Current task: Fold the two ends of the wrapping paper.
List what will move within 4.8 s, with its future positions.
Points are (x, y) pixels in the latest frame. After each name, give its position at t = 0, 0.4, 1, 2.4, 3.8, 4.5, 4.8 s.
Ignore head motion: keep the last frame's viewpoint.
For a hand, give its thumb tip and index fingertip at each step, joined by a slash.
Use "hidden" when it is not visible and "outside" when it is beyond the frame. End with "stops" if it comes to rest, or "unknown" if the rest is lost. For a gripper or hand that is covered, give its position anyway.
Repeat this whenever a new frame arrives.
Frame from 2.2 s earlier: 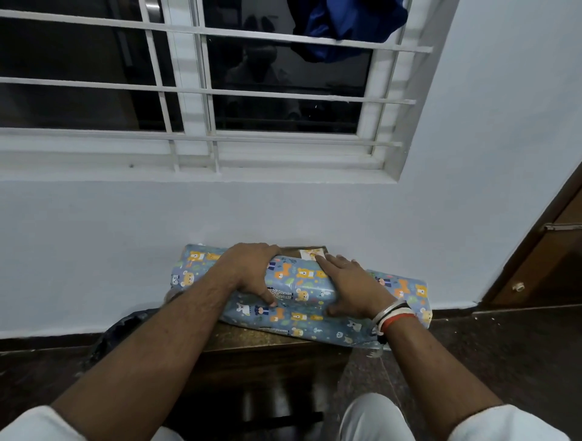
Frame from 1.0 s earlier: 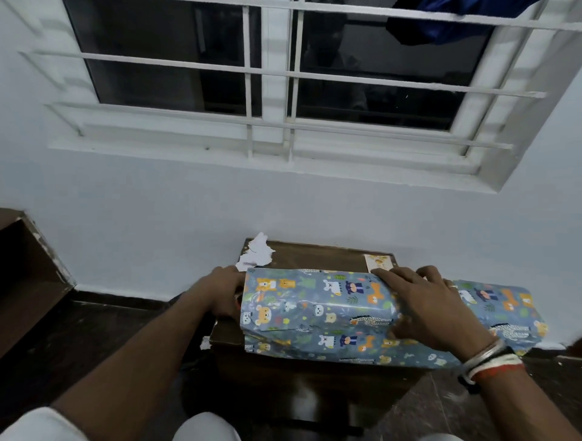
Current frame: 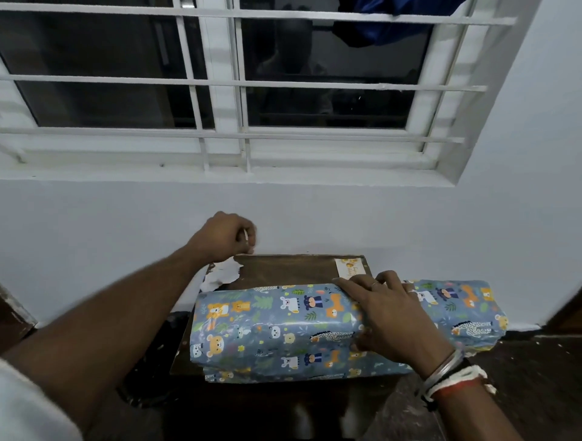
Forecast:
box wrapped in blue animal-print paper: (346, 329) (348, 330) (347, 329) (304, 331) stops
roll of clear tape: (246, 236) (316, 258) (312, 264) (309, 260) stops
left hand: (251, 250)/(254, 248) (308, 257)/(313, 261) (327, 259)/(319, 257) (278, 296)/(271, 272) (286, 322)/(272, 287) (208, 293)/(171, 280) (255, 292)/(255, 284)
right hand: (347, 337)/(336, 266) (351, 326)/(336, 266) (350, 338)/(334, 273) (291, 316)/(298, 281) (304, 312)/(305, 294) stops

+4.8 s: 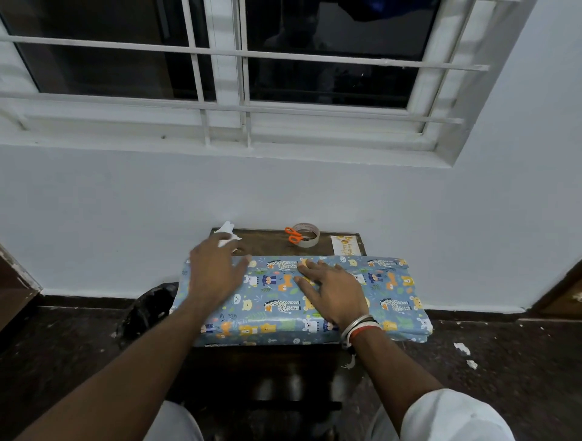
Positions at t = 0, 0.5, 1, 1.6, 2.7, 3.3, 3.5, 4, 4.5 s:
roll of clear tape: (306, 235) (306, 235) (307, 235) (291, 243) (271, 242) (253, 228) (236, 226) (253, 240) (246, 241)
orange-handled scissors: (296, 235) (296, 235) (287, 246) (270, 262) (270, 264) (275, 278) (292, 279) (295, 287) (295, 287)
left hand: (252, 259)/(252, 252) (301, 243)/(303, 236) (305, 244)/(300, 237) (290, 262)/(291, 259) (263, 245)/(281, 248) (246, 233)/(262, 233) (228, 231)/(237, 227) (243, 242)/(249, 239) (238, 247)/(246, 248)
right hand: (298, 277)/(299, 263) (303, 277)/(302, 264) (304, 275)/(302, 264) (302, 276)/(300, 264) (280, 266)/(284, 266) (285, 273)/(280, 287) (298, 270)/(298, 290) (309, 250)/(299, 229) (302, 265)/(294, 259)

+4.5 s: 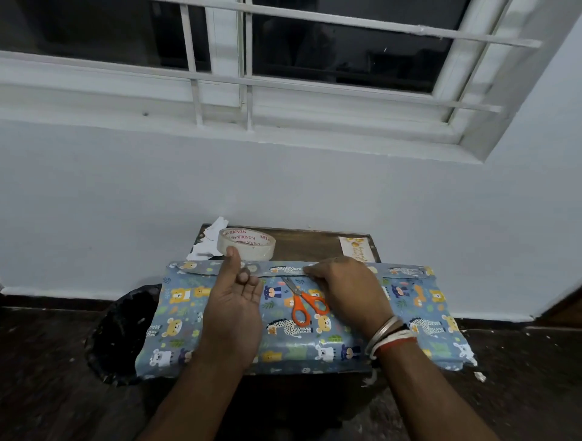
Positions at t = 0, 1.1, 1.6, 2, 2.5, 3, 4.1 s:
roll of clear tape: (246, 245) (270, 244) (288, 262) (294, 267) (301, 260) (296, 273) (303, 276)
orange-handled scissors: (303, 301) (346, 285) (348, 291) (350, 297) (353, 308) stops
left hand: (236, 253)/(245, 253) (258, 247)/(261, 247) (281, 246)/(298, 247) (305, 273)/(316, 260) (298, 278)/(307, 282) (297, 278)/(305, 291) (309, 277)/(305, 279)
right hand: (313, 274)/(303, 267) (351, 278)/(343, 278) (299, 288)/(296, 242) (296, 277)/(296, 241) (309, 265)/(302, 239) (311, 261)/(311, 260) (314, 253)/(319, 255)

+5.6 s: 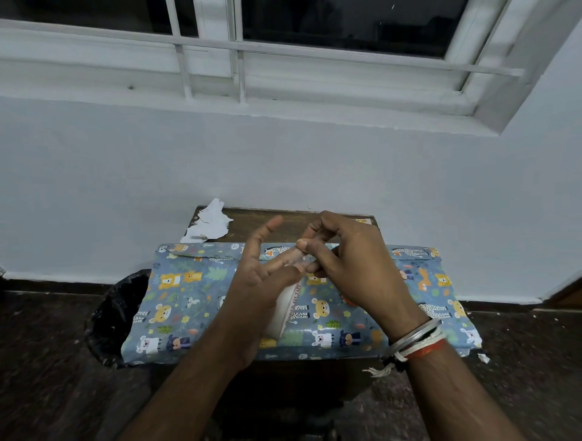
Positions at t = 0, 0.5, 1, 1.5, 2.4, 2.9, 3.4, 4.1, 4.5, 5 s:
roll of clear tape: (284, 307) (282, 309) (276, 311) (272, 308) (268, 328) (270, 333) (267, 334) (263, 334) (257, 322) (269, 324)
orange-handled scissors: (346, 299) (346, 299) (346, 282) (340, 260) (332, 308) (336, 311) (332, 313) (334, 294) (332, 280) (334, 292)
left hand: (306, 271)/(288, 219) (305, 267)/(300, 225) (296, 258)/(302, 237) (289, 257)/(299, 235) (297, 282)/(310, 252) (300, 292)/(314, 261) (298, 292)/(314, 259) (293, 290)/(302, 236) (284, 276)/(279, 208) (295, 277)/(288, 201)
right hand: (304, 239)/(307, 239) (299, 239)/(324, 232) (346, 283)/(353, 270) (334, 278)/(344, 264) (331, 324)/(334, 330) (335, 329)/(333, 332) (332, 331)/(329, 333) (333, 310)/(339, 289) (344, 283)/(343, 287) (309, 229)/(309, 228)

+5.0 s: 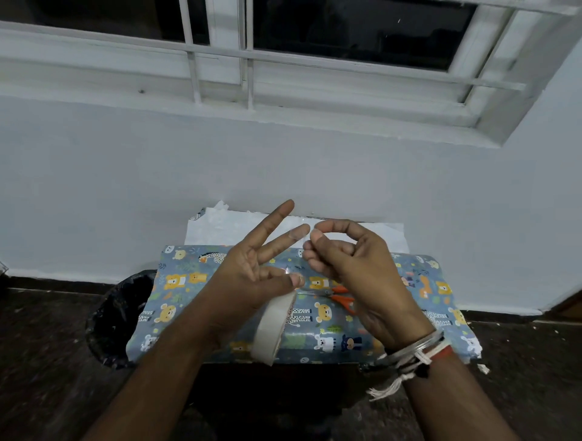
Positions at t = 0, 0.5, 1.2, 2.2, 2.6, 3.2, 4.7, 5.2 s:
roll of clear tape: (274, 326) (276, 325) (282, 313) (290, 319) (290, 322) (292, 328) (286, 309) (301, 303)
left hand: (300, 281)/(295, 206) (300, 280)/(294, 204) (298, 272)/(292, 228) (296, 278)/(271, 268) (300, 277)/(284, 259) (301, 278)/(280, 254) (303, 268)/(268, 241) (295, 264)/(273, 244)
right hand: (315, 234)/(314, 233) (311, 232)/(319, 223) (322, 219)/(319, 209) (330, 253)/(331, 254) (325, 263)/(325, 267) (317, 258)/(325, 233) (313, 235)/(300, 242) (295, 256)/(293, 257)

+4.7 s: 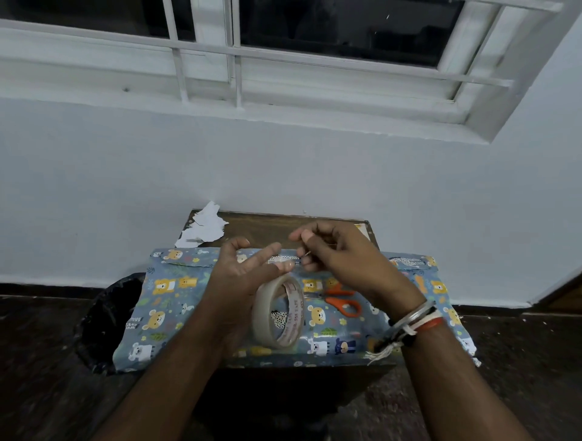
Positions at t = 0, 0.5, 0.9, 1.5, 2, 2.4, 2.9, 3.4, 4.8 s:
roll of clear tape: (278, 311) (293, 305) (284, 298) (276, 312) (273, 321) (267, 315) (267, 316) (266, 318) (263, 337)
orange-handled scissors: (336, 298) (336, 298) (336, 298) (336, 298) (336, 298) (331, 297) (319, 305) (318, 311) (331, 313)
left hand: (294, 270)/(258, 242) (286, 265)/(263, 245) (299, 259)/(272, 244) (288, 264)/(264, 229) (290, 265)/(269, 231) (282, 261)/(280, 227) (286, 264)/(296, 237) (285, 269)/(295, 239) (292, 293)/(310, 260)
right hand: (304, 235)/(291, 242) (286, 257)/(284, 258) (283, 245)/(280, 244) (288, 237)/(288, 240) (309, 228)/(330, 216) (336, 298)/(325, 280) (333, 311)/(327, 288) (318, 313)/(317, 288) (329, 329)/(331, 336)

